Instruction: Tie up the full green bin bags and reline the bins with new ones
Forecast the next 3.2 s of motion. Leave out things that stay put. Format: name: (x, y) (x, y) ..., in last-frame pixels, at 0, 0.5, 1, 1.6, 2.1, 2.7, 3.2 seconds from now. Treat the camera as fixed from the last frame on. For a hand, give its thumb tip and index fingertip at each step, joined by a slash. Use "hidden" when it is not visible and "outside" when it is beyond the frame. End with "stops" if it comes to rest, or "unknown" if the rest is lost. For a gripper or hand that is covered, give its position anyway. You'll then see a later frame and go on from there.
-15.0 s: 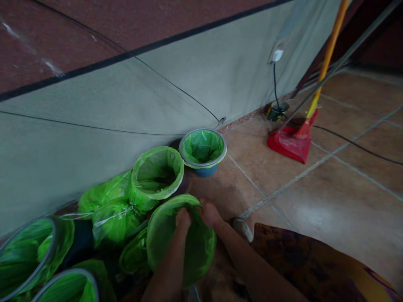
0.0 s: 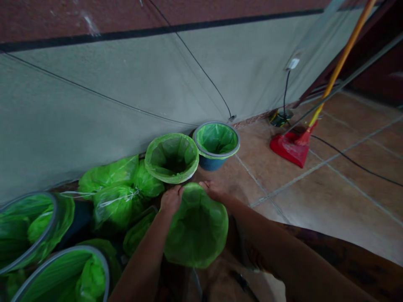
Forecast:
light grey bin with green liner: (196, 226) (193, 228) (196, 226) (201, 233) stops
left hand: (183, 189)/(181, 189) (177, 198)/(175, 193) (174, 200)/(165, 188) (175, 196)/(177, 200) (174, 210)/(171, 204) (175, 194)/(172, 187) (172, 204)/(171, 200)

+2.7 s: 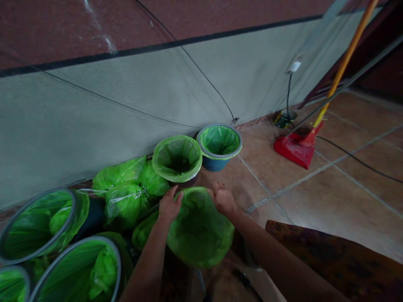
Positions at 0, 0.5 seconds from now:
left hand: (180, 193)/(176, 186) (177, 203)/(176, 199)
right hand: (208, 191)/(210, 182) (202, 193)/(203, 193)

